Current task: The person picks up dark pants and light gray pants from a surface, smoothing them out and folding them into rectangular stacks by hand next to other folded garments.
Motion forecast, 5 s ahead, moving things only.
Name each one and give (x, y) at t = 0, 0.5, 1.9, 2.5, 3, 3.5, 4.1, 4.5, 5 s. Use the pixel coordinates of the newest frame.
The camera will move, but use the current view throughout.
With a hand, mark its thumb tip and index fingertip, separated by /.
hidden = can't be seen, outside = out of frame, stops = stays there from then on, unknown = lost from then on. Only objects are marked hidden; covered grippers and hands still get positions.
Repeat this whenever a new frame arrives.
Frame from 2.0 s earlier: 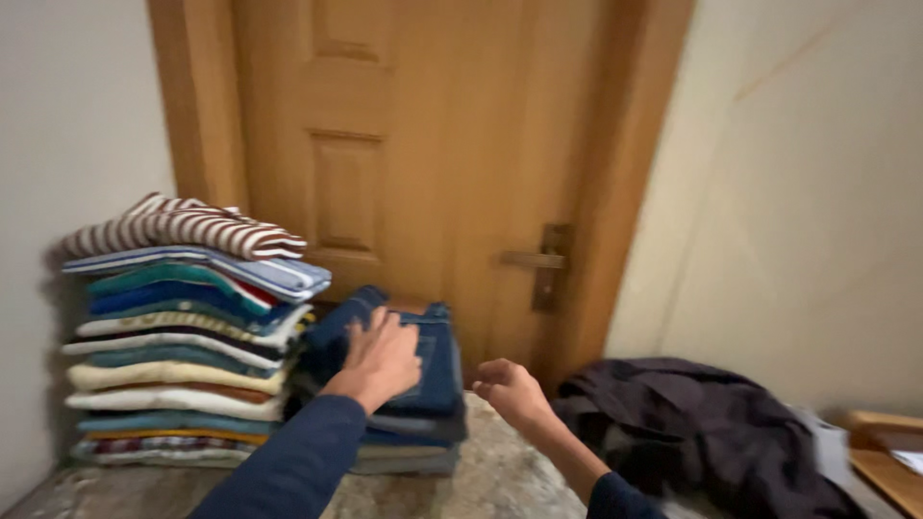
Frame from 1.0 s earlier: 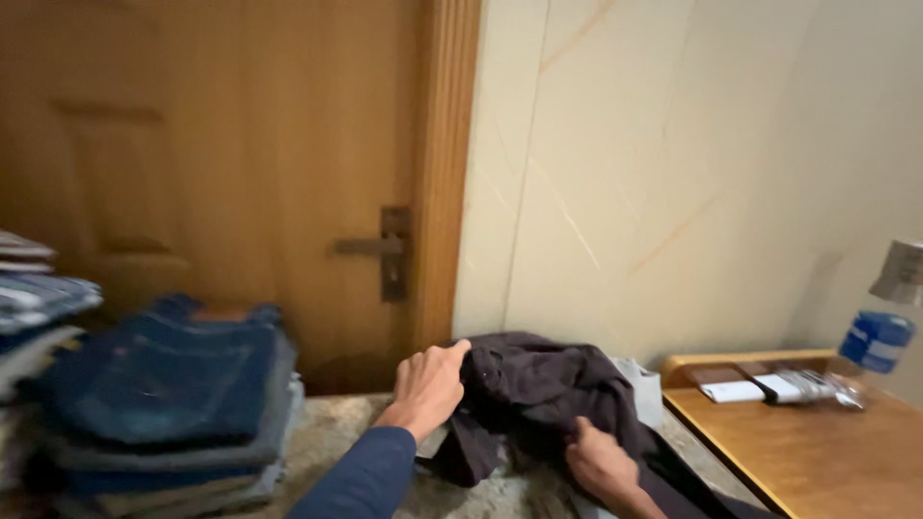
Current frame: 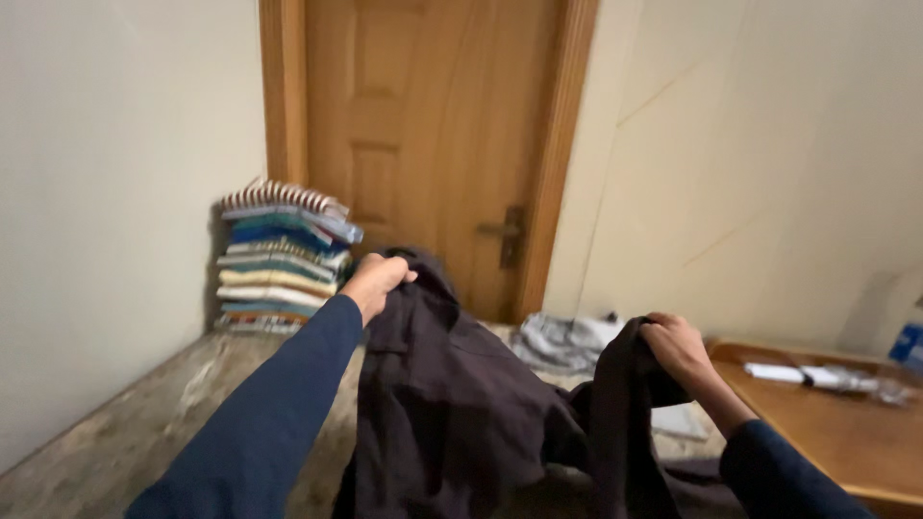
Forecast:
dark brown pants: (490, 425) (529, 450) (498, 410) (496, 511) (484, 484) (447, 427) (443, 422) (395, 422) (398, 439)
left hand: (413, 273)/(410, 277) (437, 493)/(434, 428) (360, 504)/(393, 437) (370, 447)/(362, 411) (341, 407)/(333, 394) (429, 389)/(420, 385) (432, 389)/(424, 401) (358, 375)/(344, 369) (403, 472)/(391, 465)
right hand: (649, 328)/(642, 326) (553, 495)/(559, 447) (492, 487)/(501, 444) (578, 446)/(596, 420) (637, 377)/(635, 385) (661, 484)/(661, 437) (588, 266)/(581, 266) (534, 403)/(526, 386) (590, 490)/(597, 463)

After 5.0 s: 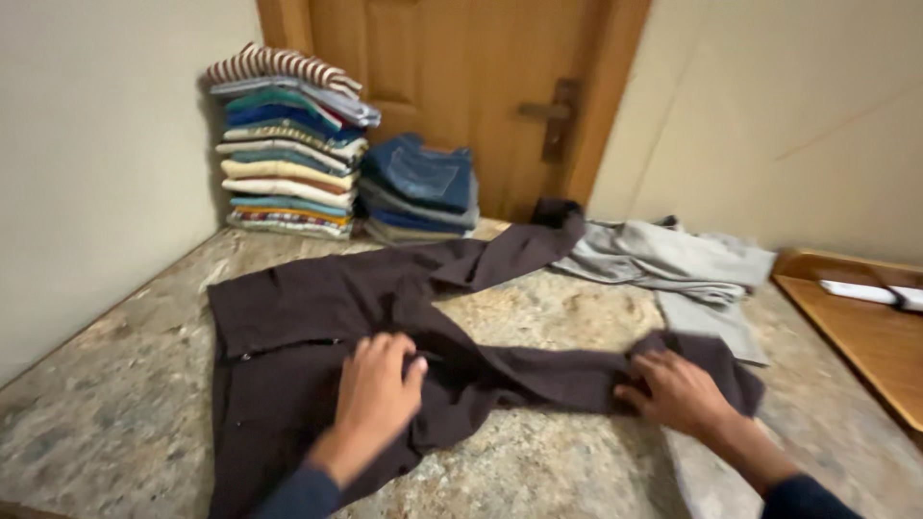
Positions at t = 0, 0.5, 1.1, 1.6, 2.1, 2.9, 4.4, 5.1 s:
dark brown pants: (418, 334) (388, 370) (389, 317) (408, 361) (416, 371) (401, 365) (376, 325) (404, 336)
left hand: (423, 368)/(410, 360) (318, 437)/(345, 430) (523, 380)/(516, 371) (572, 404)/(573, 386) (492, 473)/(493, 411) outside/(207, 499) (192, 350)/(173, 331) (291, 348)/(285, 351)
right hand: (621, 395)/(632, 368) outside/(736, 457) outside (774, 450)/(781, 412) (855, 498)/(882, 474) (427, 409)/(445, 362) (276, 310)/(282, 321) (308, 299)/(296, 310)

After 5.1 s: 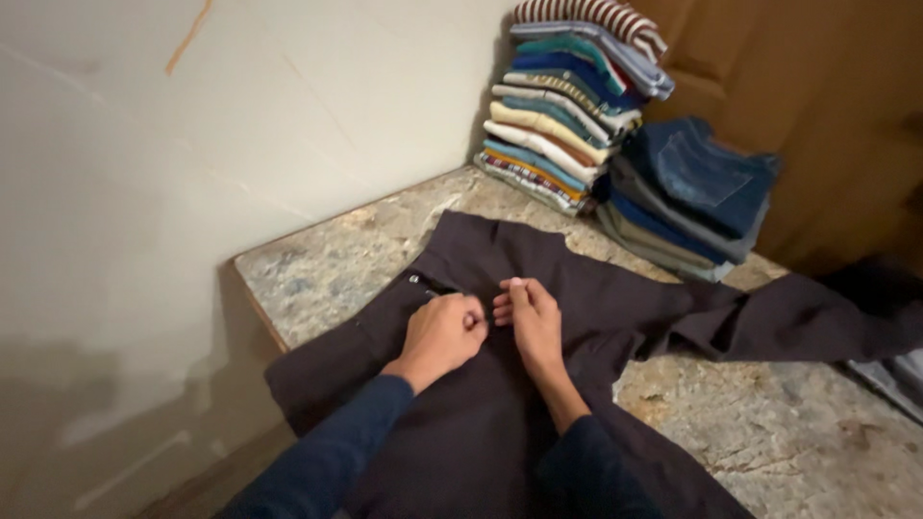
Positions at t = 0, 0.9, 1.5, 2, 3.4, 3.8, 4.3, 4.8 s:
dark brown pants: (598, 368) (609, 389) (607, 390) (614, 403) (601, 394) (637, 403) (566, 348) (559, 331)
left hand: (484, 323)/(478, 323) (437, 296)/(430, 298) (448, 308)/(438, 309) (401, 332)/(400, 313) (423, 302)/(422, 295) (435, 304)/(433, 287) (506, 340)/(501, 297) (550, 272)/(552, 262)
right hand: (516, 281)/(501, 286) (523, 298)/(516, 306) (522, 298)/(517, 305) (493, 329)/(499, 328) (417, 315)/(432, 302) (444, 311)/(450, 306) (680, 346)/(687, 326) (767, 323)/(768, 332)

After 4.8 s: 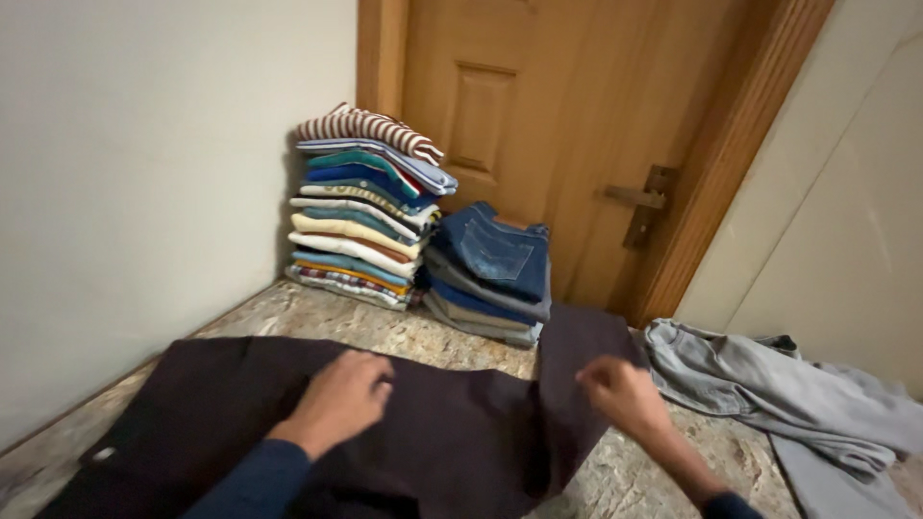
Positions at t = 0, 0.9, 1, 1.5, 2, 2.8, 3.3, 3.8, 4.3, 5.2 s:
dark brown pants: (411, 447) (410, 443) (423, 444) (472, 461) (530, 503) outside outside (470, 505) (470, 505) outside
left hand: (387, 387)/(387, 374) (553, 451)/(551, 420) (555, 466)/(554, 425) outside/(627, 457) (668, 508)/(653, 478) (612, 419)/(610, 383) outside/(368, 463) (334, 492)/(339, 442) (424, 435)/(422, 392) outside/(186, 479)
right hand: (579, 374)/(583, 379) (767, 434)/(755, 423) (837, 486)/(811, 467) outside outside outside outside outside (521, 455)/(543, 421) outside/(387, 478)

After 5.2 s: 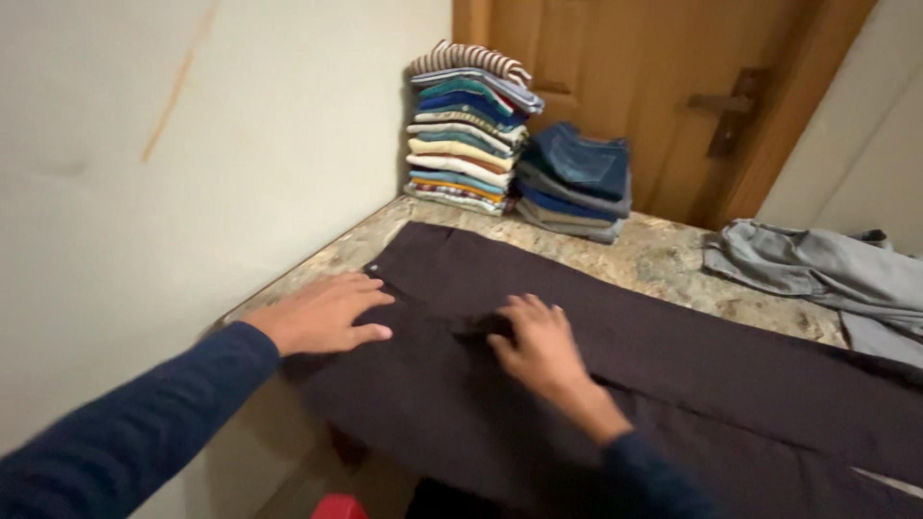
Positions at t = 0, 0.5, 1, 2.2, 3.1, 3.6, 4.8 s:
dark brown pants: (577, 360) (548, 347) (563, 317) (552, 359) (523, 381) (599, 392) (610, 391)
left hand: (385, 335)/(387, 297) (306, 435)/(358, 347) (356, 282)/(383, 273) (460, 281)/(454, 256) (548, 326)/(538, 315) (656, 355)/(655, 348) (675, 358)/(669, 358)
right hand: (496, 339)/(506, 310) (419, 358)/(436, 328) (478, 285)/(490, 264) (617, 310)/(631, 310) (680, 421)/(692, 428) outside outside

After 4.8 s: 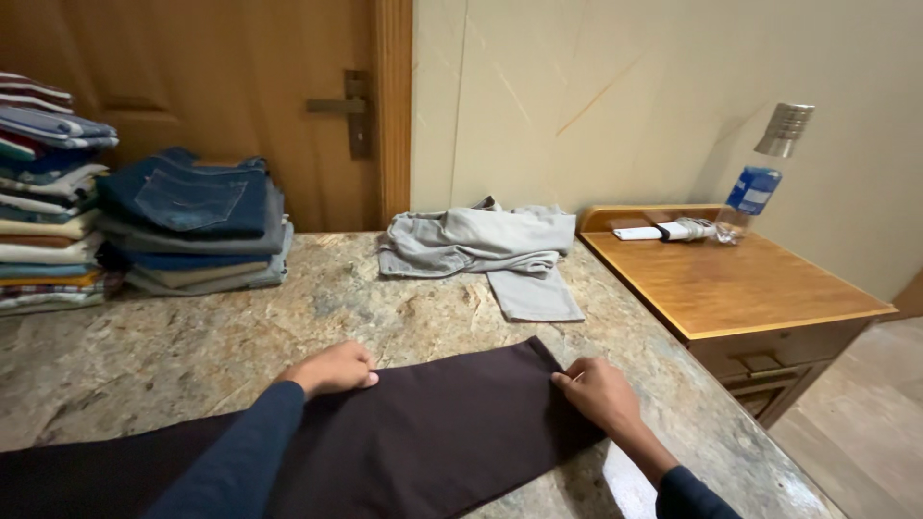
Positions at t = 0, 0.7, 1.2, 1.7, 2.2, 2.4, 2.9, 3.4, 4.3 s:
dark brown pants: (317, 454) (350, 473) (341, 469) (338, 499) outside stops
left hand: (372, 380)/(368, 381) (206, 404)/(202, 389) (161, 389)/(158, 382) (156, 503)/(139, 443) outside/(12, 454) (160, 476)/(157, 438) (289, 460)/(277, 414) (305, 456)/(289, 409) (182, 460)/(168, 416)
right hand: (556, 378)/(568, 383) (519, 384)/(515, 367) (462, 379)/(459, 377) (224, 476)/(251, 423) (447, 411)/(464, 374) (372, 440)/(399, 419) (468, 423)/(479, 388) (549, 396)/(562, 374) (340, 438)/(366, 398)

